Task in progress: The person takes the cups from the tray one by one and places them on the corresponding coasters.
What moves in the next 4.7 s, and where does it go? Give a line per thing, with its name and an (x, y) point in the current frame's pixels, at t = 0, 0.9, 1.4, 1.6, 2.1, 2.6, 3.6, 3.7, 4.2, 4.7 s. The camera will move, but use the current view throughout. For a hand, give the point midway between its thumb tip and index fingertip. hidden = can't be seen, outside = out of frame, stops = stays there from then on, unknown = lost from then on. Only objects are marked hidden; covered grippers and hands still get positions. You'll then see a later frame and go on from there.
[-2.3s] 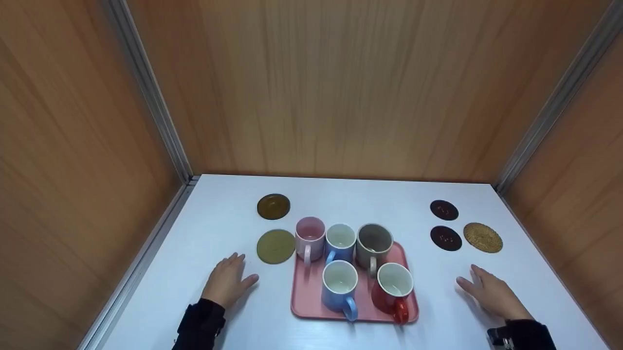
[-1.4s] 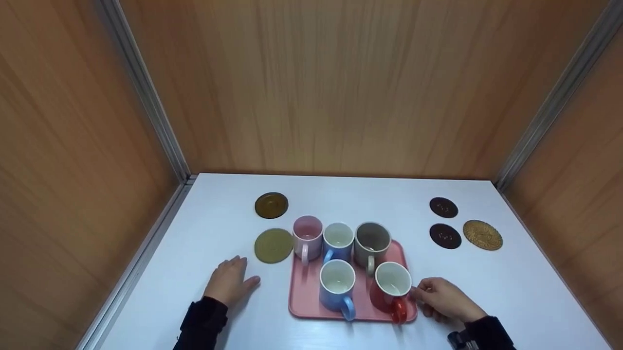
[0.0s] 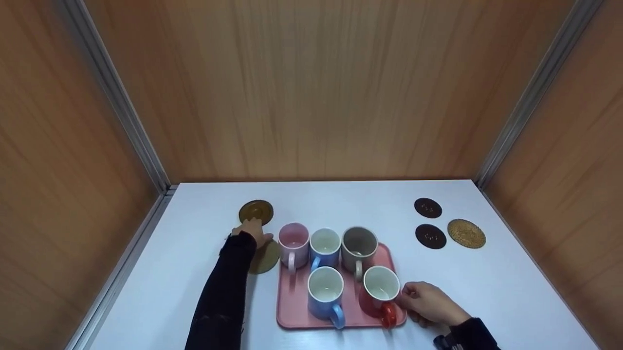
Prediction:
olive green coaster: (264, 257) (264, 257) (264, 257) (264, 257) (264, 257) (258, 252) (295, 222) (298, 219) (299, 217) (301, 212)
left hand: (261, 231) (261, 231) (259, 228) (258, 225) (264, 235) (258, 266) unknown

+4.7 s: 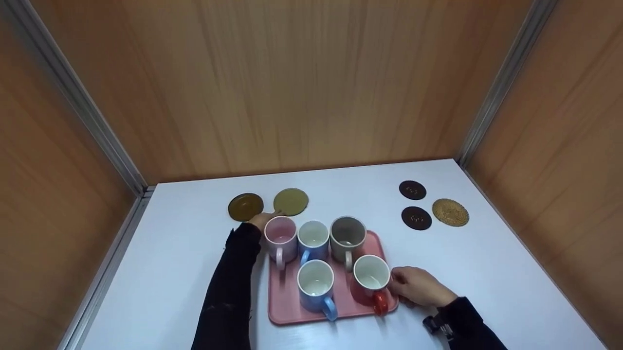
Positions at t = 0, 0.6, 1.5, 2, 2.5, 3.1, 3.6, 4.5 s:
right hand: (384, 288) (385, 288) (385, 288) (385, 288) (385, 288) (388, 287) (427, 238) (414, 235)

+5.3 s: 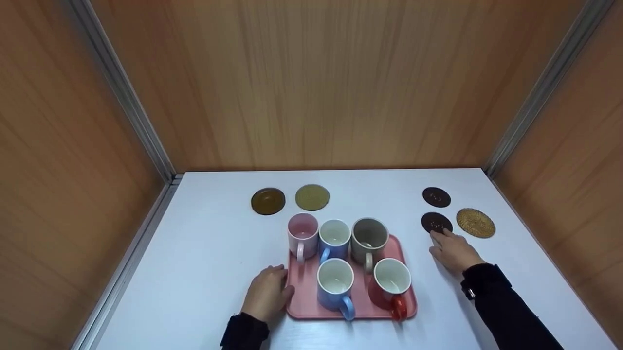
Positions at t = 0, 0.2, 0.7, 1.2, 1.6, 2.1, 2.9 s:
small dark brown coaster: (437, 224) (435, 222) (430, 220) (420, 213) (414, 208) (404, 205) (390, 203)
right hand: (428, 241) (425, 240) (420, 236) (409, 232) (404, 228) (397, 224) (387, 220)

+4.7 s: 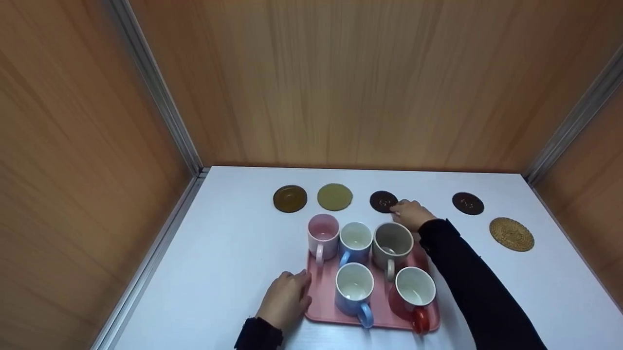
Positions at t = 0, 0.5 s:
right hand: (387, 214) (409, 208)

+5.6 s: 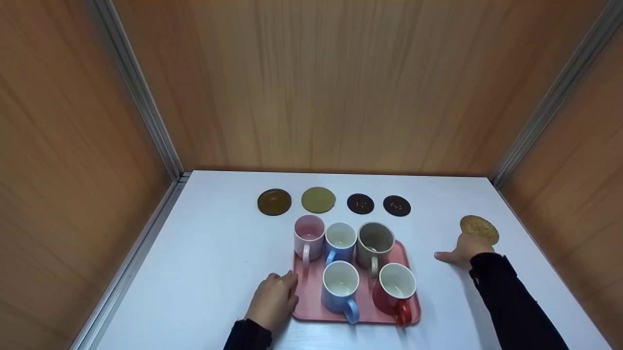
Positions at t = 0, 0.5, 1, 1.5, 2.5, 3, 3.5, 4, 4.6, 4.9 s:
golden patterned coaster: (479, 229) (464, 223) (441, 216) (437, 213) stops
right hand: (445, 254) (439, 253) (430, 244) (428, 240) (427, 241) (412, 266) (409, 280) stops

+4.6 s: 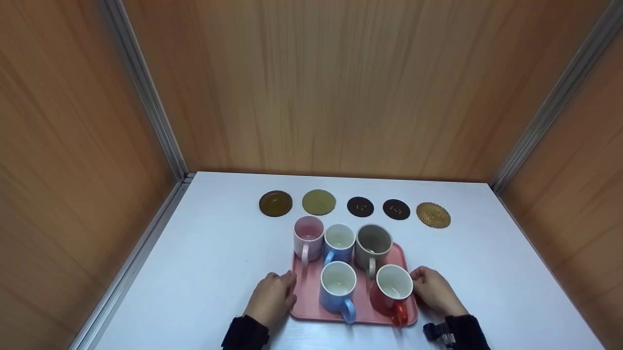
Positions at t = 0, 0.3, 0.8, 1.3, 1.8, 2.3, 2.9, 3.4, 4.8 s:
pink mug: (309, 238) (309, 238) (309, 238) (309, 238) (308, 236) (308, 237) (309, 236) (289, 216) (274, 191)
left hand: (290, 290) (291, 290) (294, 292) (300, 270) (308, 256) (307, 251) (305, 252) (282, 230) (270, 200)

